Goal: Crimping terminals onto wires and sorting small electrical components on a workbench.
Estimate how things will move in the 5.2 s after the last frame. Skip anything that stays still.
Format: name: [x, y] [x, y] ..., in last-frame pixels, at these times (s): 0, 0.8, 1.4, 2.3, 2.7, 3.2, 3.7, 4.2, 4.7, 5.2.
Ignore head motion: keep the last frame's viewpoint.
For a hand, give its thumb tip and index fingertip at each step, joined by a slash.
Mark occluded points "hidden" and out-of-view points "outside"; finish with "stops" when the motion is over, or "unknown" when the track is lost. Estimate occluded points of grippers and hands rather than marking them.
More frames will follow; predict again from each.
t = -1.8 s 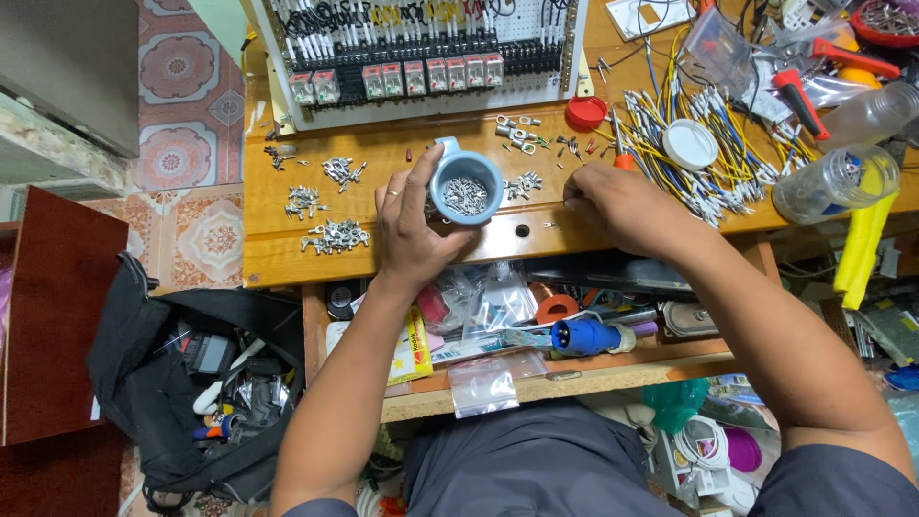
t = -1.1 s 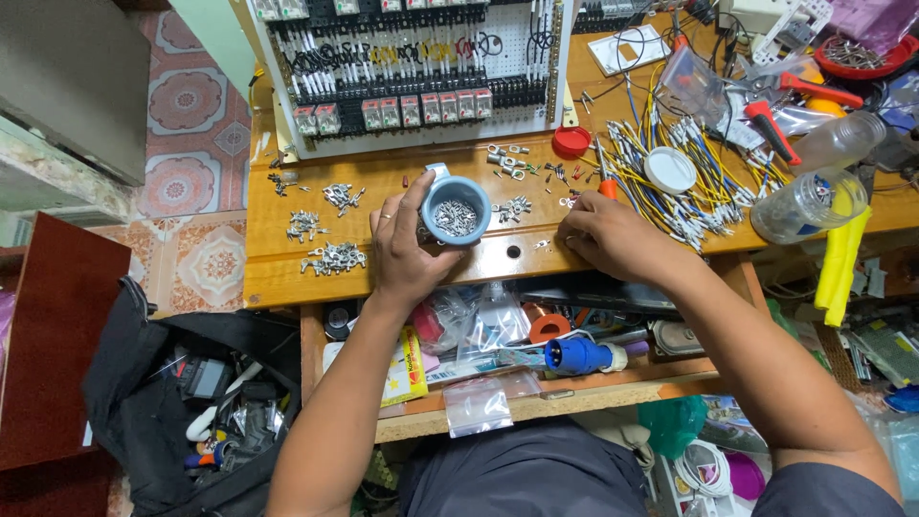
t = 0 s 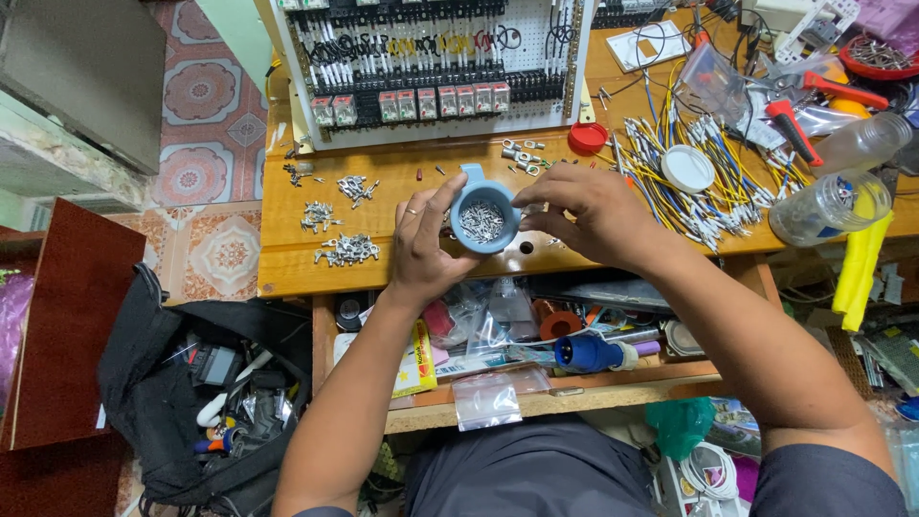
small blue cup of metal terminals: [484, 217] [492, 223] [654, 83] [658, 96] stops
left hand: [498, 244]/[463, 176] [506, 262]/[474, 181] [468, 216]/[436, 170] [451, 201]/[429, 166] [435, 196]/[412, 165] [439, 200]/[421, 166] [424, 213]/[428, 199] [451, 239]/[451, 226] [459, 224]/[458, 222] [413, 194]/[411, 193]
right hand: [520, 217]/[513, 198] [533, 237]/[514, 232] [665, 108]/[662, 93] [654, 45]/[664, 33] [607, 52]/[606, 42] [624, 26]/[624, 29] [521, 190]/[515, 175] [472, 239]/[473, 233] [475, 230]/[475, 226] [488, 224]/[488, 221]

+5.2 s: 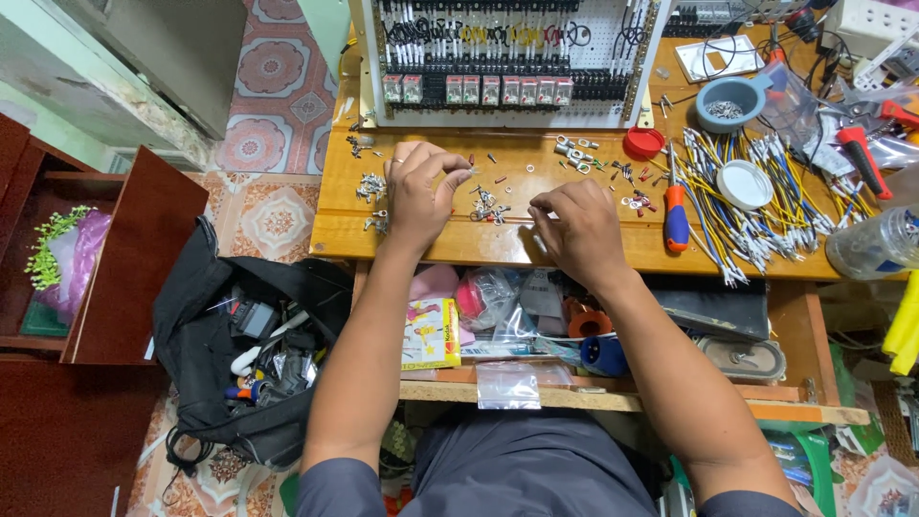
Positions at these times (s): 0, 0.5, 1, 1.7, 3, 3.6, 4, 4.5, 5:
left hand: [469, 169]/[467, 168] [404, 162]/[404, 158] [482, 186]/[488, 176] [509, 206]/[505, 201] [420, 201]/[424, 192] [388, 213]/[397, 224] [377, 211]/[389, 218] [367, 217]/[377, 219] [476, 209]/[477, 200]
right hand: [535, 208]/[536, 205] [538, 208]/[540, 204] [542, 204]/[542, 201] [546, 203]/[546, 198] [545, 205]/[546, 200] [542, 204]/[542, 200] [543, 204]/[542, 200] [522, 216]/[523, 211] [498, 216]/[497, 206]

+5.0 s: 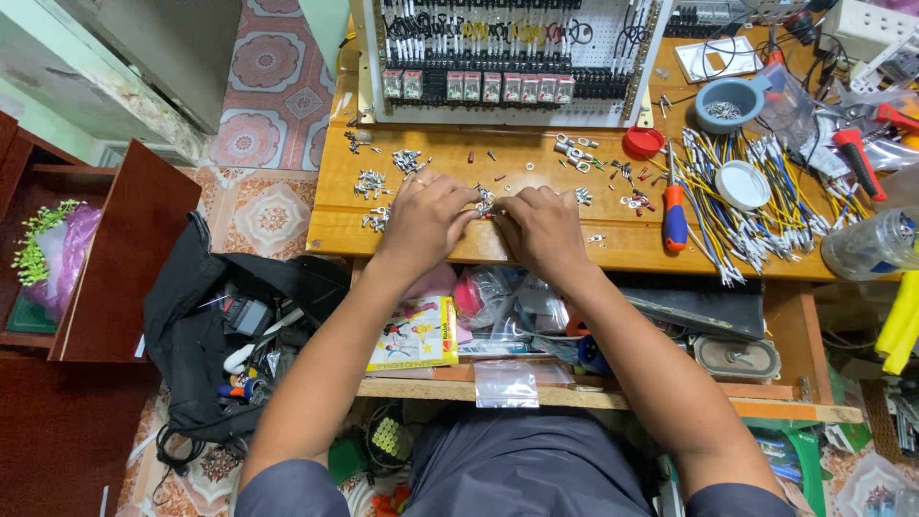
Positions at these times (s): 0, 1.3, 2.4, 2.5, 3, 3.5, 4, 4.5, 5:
left hand: [476, 210]/[477, 201] [524, 197]/[531, 181] [491, 187]/[494, 182] [456, 174]/[459, 168] [349, 173]/[352, 172] [355, 173]/[359, 172] [437, 186]/[436, 168] [472, 191]/[478, 189] [445, 166]/[445, 159]
right hand: [497, 217]/[497, 207] [535, 205]/[538, 201] [529, 208]/[533, 200] [529, 206]/[532, 201] [520, 212]/[520, 207] [522, 212]/[521, 208] [510, 213]/[512, 206] [495, 187]/[494, 183] [487, 191]/[488, 180]

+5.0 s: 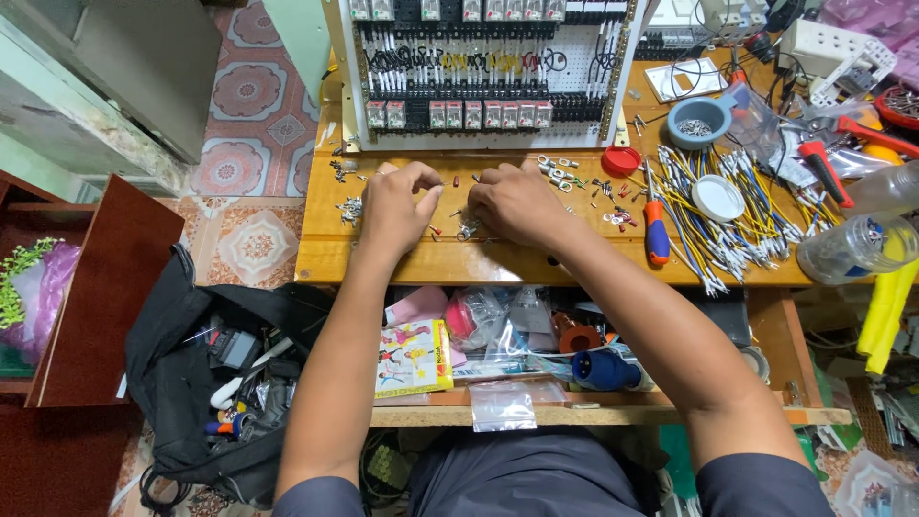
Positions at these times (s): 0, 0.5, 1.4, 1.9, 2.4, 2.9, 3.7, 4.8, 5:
left hand: [436, 192]/[435, 185] [373, 181]/[378, 177] [450, 210]/[455, 202] [459, 218]/[467, 215] [468, 227]/[471, 221] [466, 213]/[469, 212] [406, 186]/[408, 185] [504, 219]/[508, 220] [511, 223]/[514, 222]
right hand: [478, 214]/[479, 203] [430, 176]/[428, 170] [475, 220]/[476, 216] [482, 232]/[483, 219] [481, 224]/[490, 212] [512, 200]/[521, 193] [513, 216]/[512, 224] [508, 233]/[505, 229] [517, 231]/[514, 230]

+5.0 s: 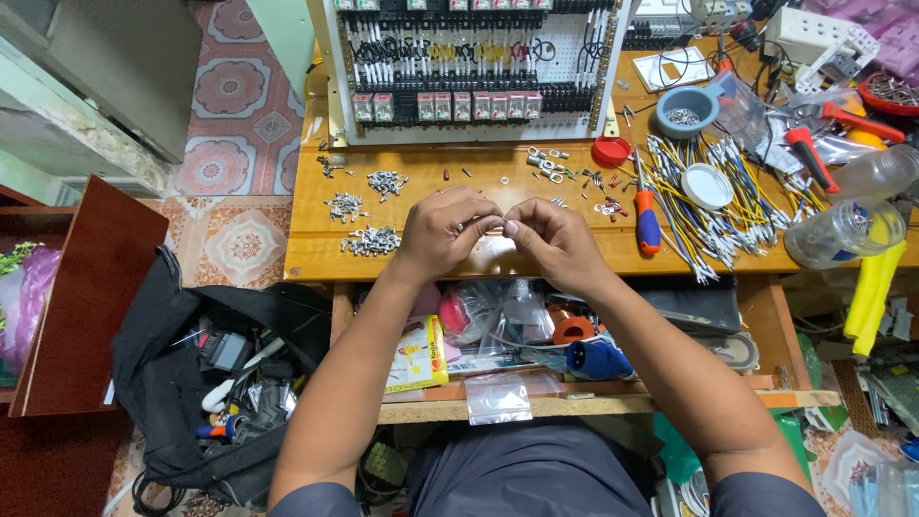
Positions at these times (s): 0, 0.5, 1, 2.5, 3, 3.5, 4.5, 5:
left hand: [500, 215]/[503, 214] [489, 205]/[494, 197] [456, 205]/[458, 197] [461, 213]/[463, 205] [490, 220]/[494, 214] [336, 156]/[341, 143] [471, 233]/[469, 221] [518, 270]/[521, 251]
right hand: [506, 223]/[503, 222] [601, 220]/[595, 218] [591, 239]/[587, 234] [475, 214]/[480, 202] [501, 215]/[499, 213] [548, 214]/[551, 215] [566, 244]/[566, 241] [567, 249]/[568, 248]

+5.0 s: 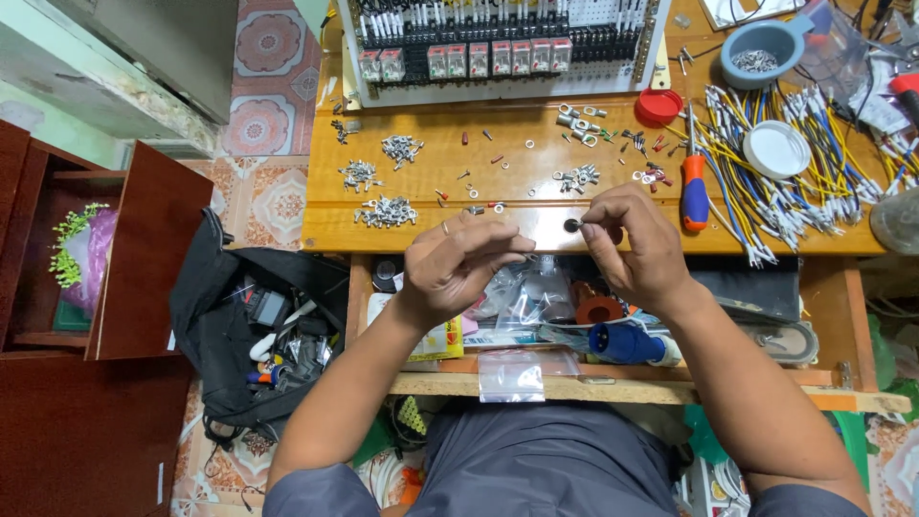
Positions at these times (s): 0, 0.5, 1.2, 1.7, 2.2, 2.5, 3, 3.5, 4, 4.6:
left hand: [521, 249]/[522, 229] [541, 216]/[535, 193] [588, 154]/[598, 124] [511, 125]/[516, 98] [508, 126]/[510, 112] [466, 122]/[476, 93] [422, 162]/[429, 141] [410, 153]/[406, 141] [425, 156]/[415, 144] [426, 160]/[421, 153]
right hand: [588, 223]/[589, 221] [632, 179]/[633, 180] [615, 154]/[628, 148] [574, 136]/[579, 126] [531, 132]/[542, 126] [542, 133]/[547, 123] [501, 164]/[503, 156] [464, 146]/[468, 131] [472, 156]/[477, 144] outside

